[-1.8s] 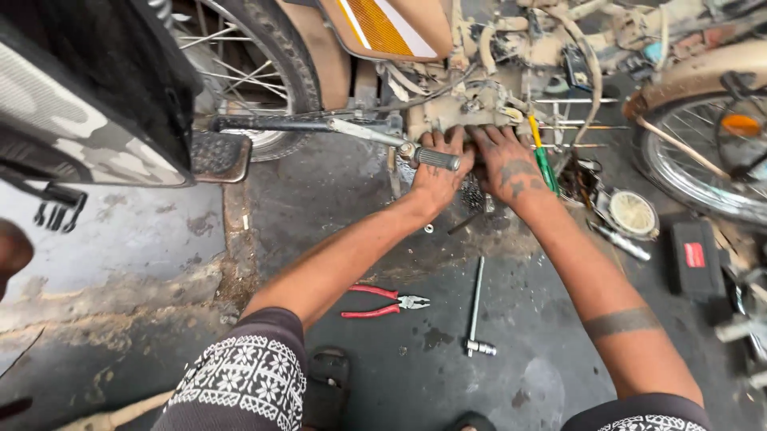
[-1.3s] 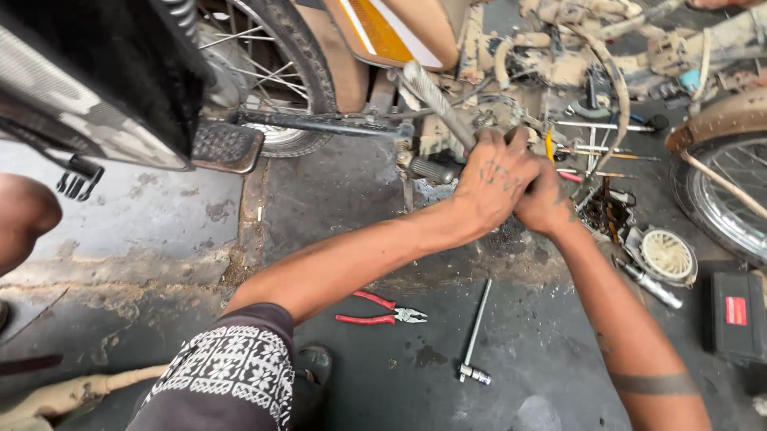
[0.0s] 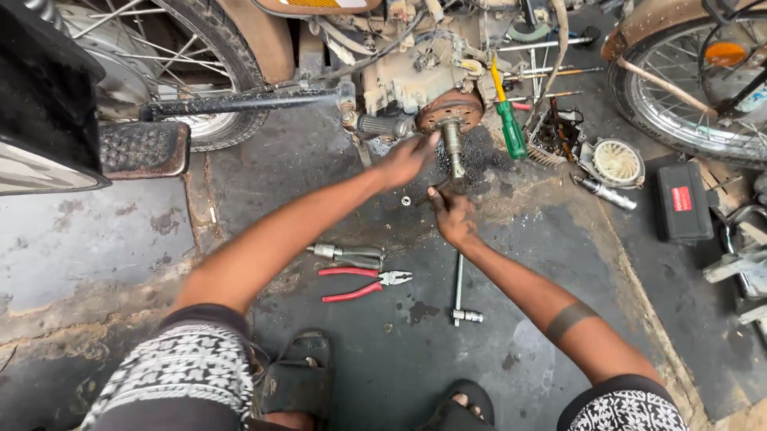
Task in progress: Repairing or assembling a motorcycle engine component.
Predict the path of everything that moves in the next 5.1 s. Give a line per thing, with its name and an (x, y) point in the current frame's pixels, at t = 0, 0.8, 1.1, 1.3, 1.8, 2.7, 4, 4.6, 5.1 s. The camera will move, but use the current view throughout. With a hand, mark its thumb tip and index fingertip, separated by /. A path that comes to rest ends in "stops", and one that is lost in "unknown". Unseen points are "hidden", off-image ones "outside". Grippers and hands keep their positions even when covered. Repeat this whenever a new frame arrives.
left hand: (437, 143)/(435, 149) (456, 139)/(446, 139) (459, 137)/(451, 139) (461, 139)/(456, 146) (458, 139)/(454, 149) (422, 179)/(416, 177) (442, 107)/(451, 100) (444, 107)/(456, 100) (443, 106)/(470, 89)
right hand: (429, 193)/(432, 199) (462, 168)/(458, 169) (485, 157)/(478, 165) (500, 161)/(502, 162) (500, 181)/(490, 190) (450, 214)/(457, 178) (482, 167)/(477, 182) (486, 164)/(452, 190) (460, 158)/(457, 179)

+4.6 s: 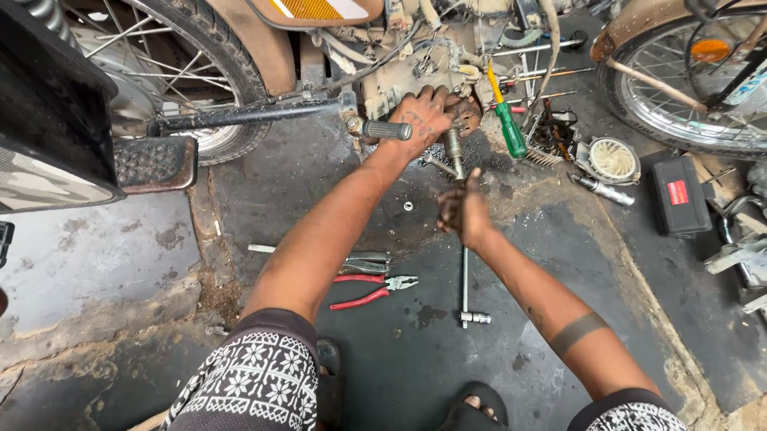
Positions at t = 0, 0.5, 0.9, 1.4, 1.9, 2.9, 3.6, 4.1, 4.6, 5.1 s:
left hand: (434, 120)/(445, 112) (432, 119)/(458, 102) (433, 120)/(452, 102) (428, 124)/(455, 104) (438, 126)/(460, 104) (440, 129)/(464, 109) (434, 129)/(468, 104) (435, 132)/(473, 106) (438, 125)/(471, 100) (436, 127)/(466, 103)
right hand: (477, 173)/(445, 199) (452, 168)/(450, 189) (472, 166)/(476, 190) (490, 188)/(487, 168) (456, 193)/(463, 193) (444, 181)/(470, 175) (439, 189)/(467, 149) (457, 183)/(454, 213) (448, 179)/(462, 176) (462, 180)/(474, 160)

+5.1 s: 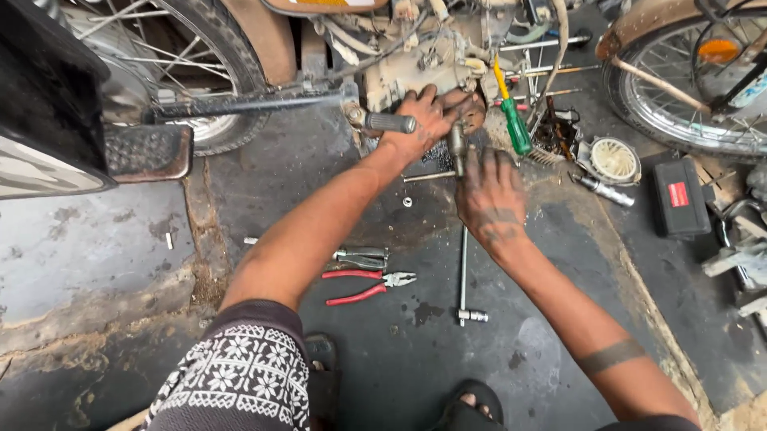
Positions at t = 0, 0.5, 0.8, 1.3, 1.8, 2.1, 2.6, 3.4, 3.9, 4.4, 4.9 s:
left hand: (433, 125)/(464, 101) (434, 128)/(473, 101) (434, 124)/(466, 99) (440, 126)/(468, 105) (437, 127)/(465, 104) (433, 124)/(471, 97) (444, 121)/(474, 99) (441, 114)/(481, 96) stops
right hand: (458, 178)/(471, 158) (467, 173)/(472, 187) (469, 180)/(477, 184) (471, 160)/(467, 177) (454, 190)/(455, 169) (437, 179)/(467, 144) (450, 171)/(443, 175) (425, 203)/(433, 178) (449, 181)/(471, 165) (465, 168)/(466, 162) (438, 186)/(437, 180)

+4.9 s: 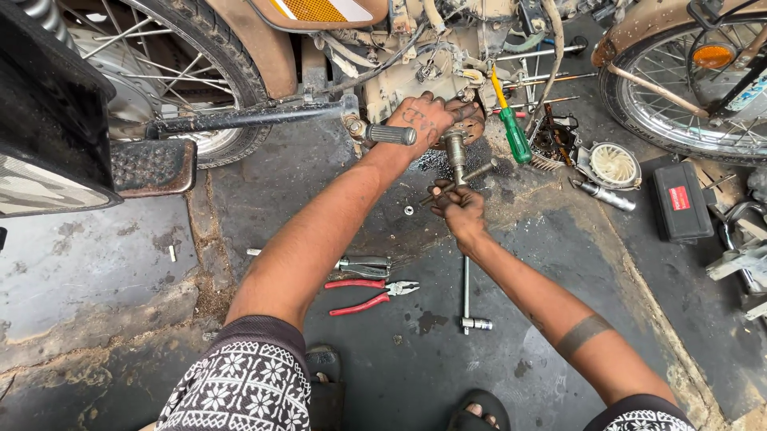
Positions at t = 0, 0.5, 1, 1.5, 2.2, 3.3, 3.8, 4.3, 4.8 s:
steel flywheel puller with T-handle: (458, 169) (457, 165) (453, 164) (456, 163) (455, 161) (451, 159) (449, 156) (446, 162) (449, 171)
rusty round flywheel rotor: (463, 123) (463, 123) (463, 123) (463, 123) (446, 133) (446, 132) (445, 130) (443, 138) (448, 143)
left hand: (436, 120)/(477, 104) (435, 117)/(475, 102) (434, 120)/(473, 103) (435, 122)/(474, 106) (431, 173)/(415, 192) (431, 123)/(438, 135) (428, 121)/(439, 141) (436, 118)/(430, 136) (444, 133)/(448, 152)
right hand: (435, 193)/(434, 186) (429, 189)/(436, 187) (421, 204)/(460, 136) (463, 152)/(446, 145) (450, 158)/(450, 161) (448, 167)/(447, 162) (448, 166)/(452, 167) (440, 166)/(437, 173) (443, 178)/(455, 166)

